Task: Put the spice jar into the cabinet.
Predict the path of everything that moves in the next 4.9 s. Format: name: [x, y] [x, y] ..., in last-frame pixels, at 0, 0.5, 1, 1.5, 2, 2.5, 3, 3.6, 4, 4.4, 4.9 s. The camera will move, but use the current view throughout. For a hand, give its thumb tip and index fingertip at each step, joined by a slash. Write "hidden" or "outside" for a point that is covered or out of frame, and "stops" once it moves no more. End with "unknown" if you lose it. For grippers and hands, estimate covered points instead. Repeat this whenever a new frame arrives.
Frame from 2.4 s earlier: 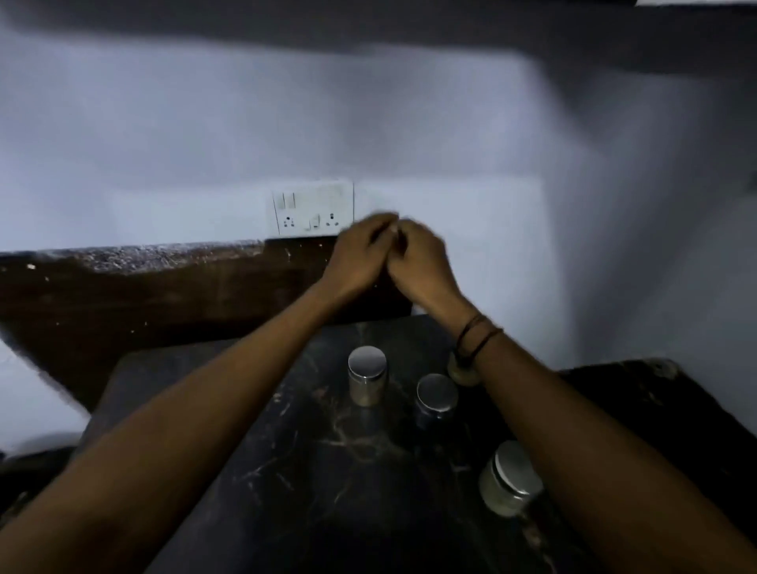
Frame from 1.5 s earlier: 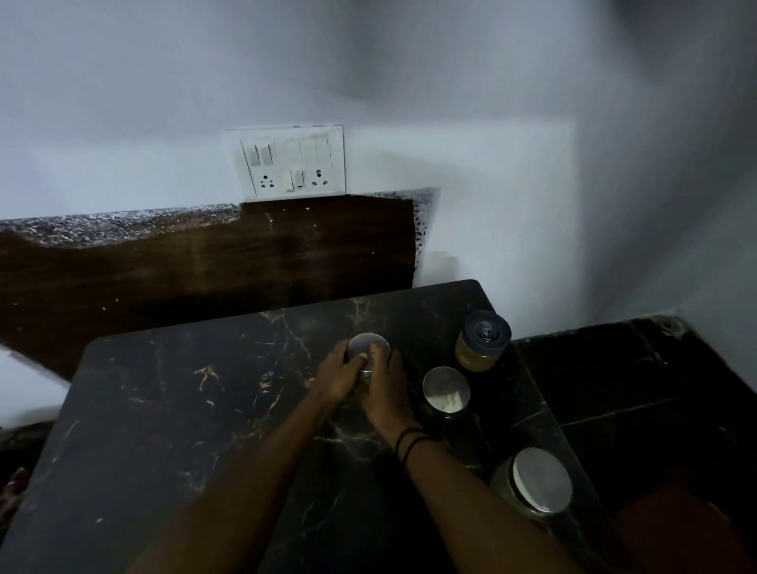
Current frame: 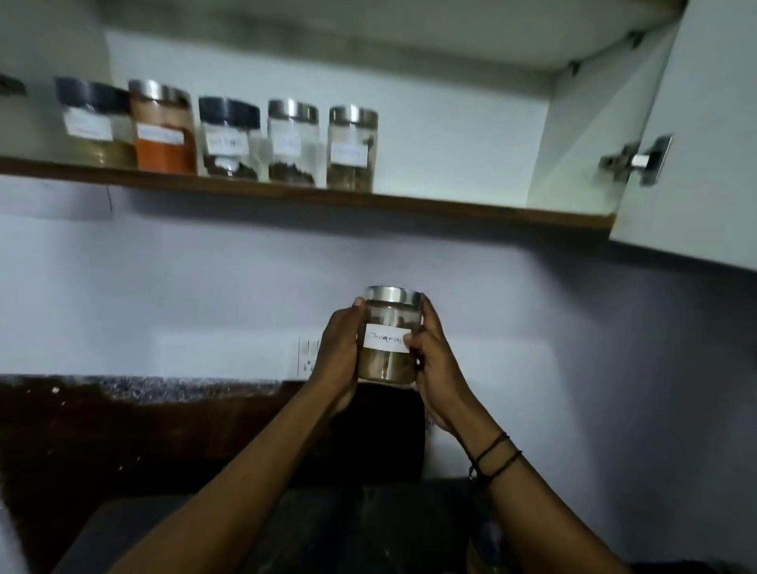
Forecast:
steel-lidded jar of cinnamon: [389, 335] [416, 145] [411, 145] [413, 152] stops
steel-lidded jar of black pepper: hidden hidden hidden hidden hidden hidden outside outside outside [444, 433] [484, 202]
left hand: [362, 300]/[379, 311] [385, 130]/[388, 130] [388, 127]/[388, 128] [398, 152]/[398, 155] [441, 267]/[449, 258] [461, 559]/[470, 558] outside/[448, 564] [431, 535]/[428, 550] [425, 541]/[441, 551] [429, 394]/[437, 395] [477, 155]/[458, 161]
right hand: [406, 339]/[408, 293] [437, 152]/[448, 138] [425, 145]/[433, 137] [425, 166]/[431, 155] [445, 283]/[448, 270] outside/[452, 562] outside [481, 547]/[481, 523] [453, 560]/[429, 557] [463, 423]/[449, 410] [509, 201]/[509, 193]

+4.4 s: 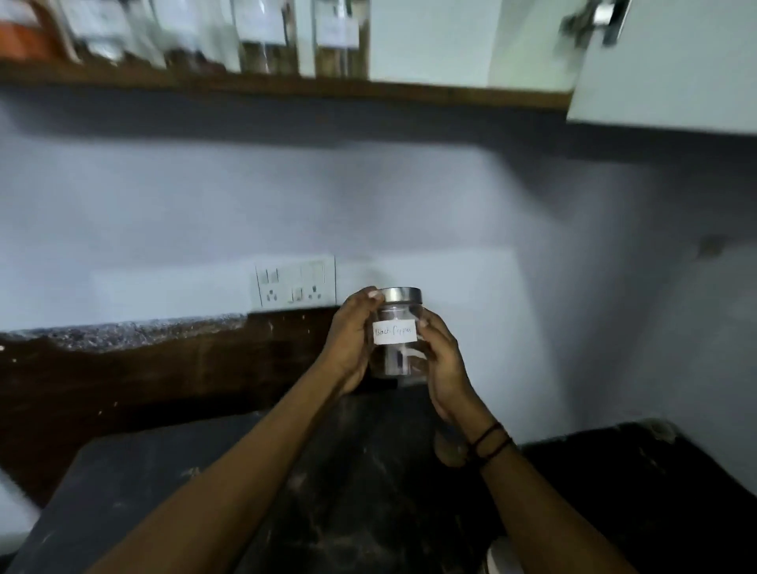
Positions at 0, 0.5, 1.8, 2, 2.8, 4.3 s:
steel-lidded jar of black pepper: [399, 333] [416, 68] [399, 11] stops
steel-lidded jar of green fennel seeds: [502, 559] [502, 559] [502, 559] [502, 559] [518, 562] [431, 475]
left hand: [381, 297]/[391, 298] outside/[383, 5] [427, 58]/[426, 53] [464, 208]/[483, 205] [494, 536]/[501, 528] [406, 444]/[421, 440]
right hand: [417, 321]/[404, 311] [444, 52]/[446, 46] [440, 59]/[444, 47] [466, 220]/[456, 206] outside/[506, 528] [456, 449]/[427, 446]

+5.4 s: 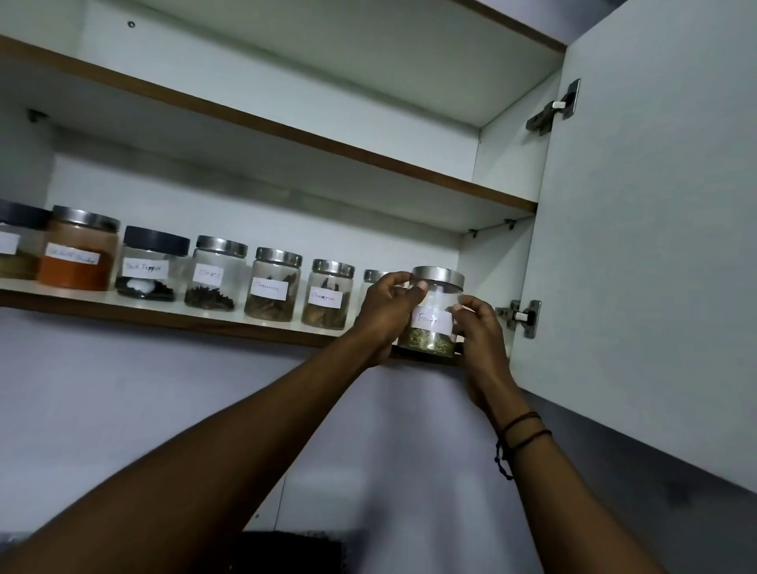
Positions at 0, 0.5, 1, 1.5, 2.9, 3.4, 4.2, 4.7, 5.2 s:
dark-lidded jar of brown spice: outside outside outside outside outside [473, 432] [486, 322] [477, 321] [479, 320]
left hand: [425, 286]/[418, 280] [422, 302]/[421, 291] [435, 322]/[428, 305] outside outside [460, 417]/[456, 407] [483, 324]/[460, 306] [478, 339]/[479, 338] [502, 321]/[500, 318]
right hand: [455, 307]/[453, 298] [444, 310]/[450, 296] [450, 321]/[455, 309] outside outside [512, 417]/[497, 419] [483, 335]/[500, 307] [487, 342]/[492, 326] [492, 332]/[491, 325]

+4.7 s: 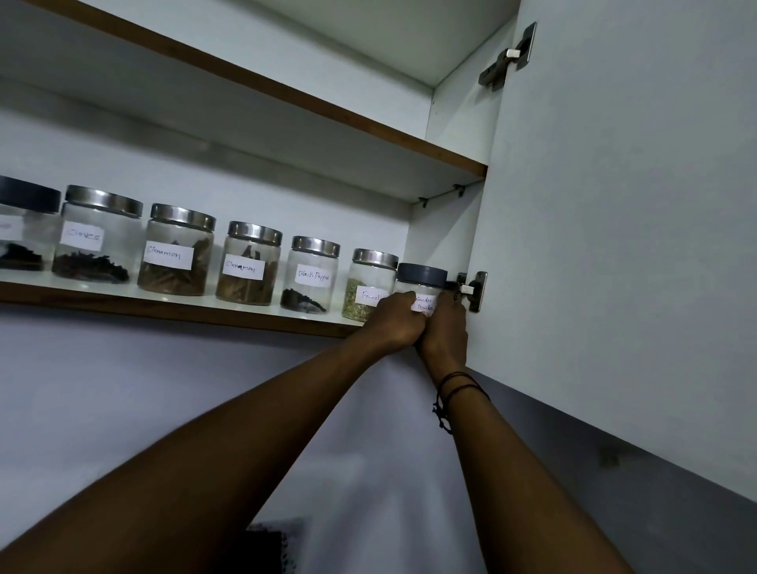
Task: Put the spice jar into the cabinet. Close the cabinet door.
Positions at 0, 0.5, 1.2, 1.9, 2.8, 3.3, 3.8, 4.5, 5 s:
wood-grain cabinet door with white inside: [627, 231] [627, 231] [627, 231] outside [367, 82] [344, 127] [320, 129] hidden hidden
left hand: [419, 315]/[421, 315] [443, 295]/[443, 292] outside outside [190, 80]/outside [166, 129]/[174, 79] [163, 140]/[179, 104] unknown
right hand: [430, 319]/[437, 301] [433, 307]/[433, 299] outside outside [152, 151]/[188, 52] [160, 208]/[183, 126] [155, 208]/[179, 132] unknown

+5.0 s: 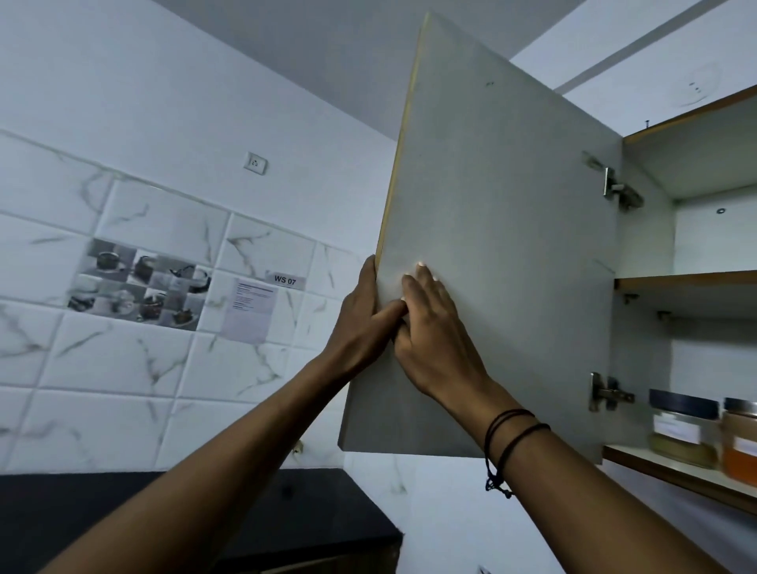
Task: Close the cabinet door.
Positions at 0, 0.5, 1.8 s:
wood-grain cabinet door with white inside: [497, 266] [544, 242] outside
left hand: [402, 301]/[395, 263] [533, 301]/[510, 226] outside
right hand: [405, 316]/[405, 271] [518, 316]/[523, 258] outside

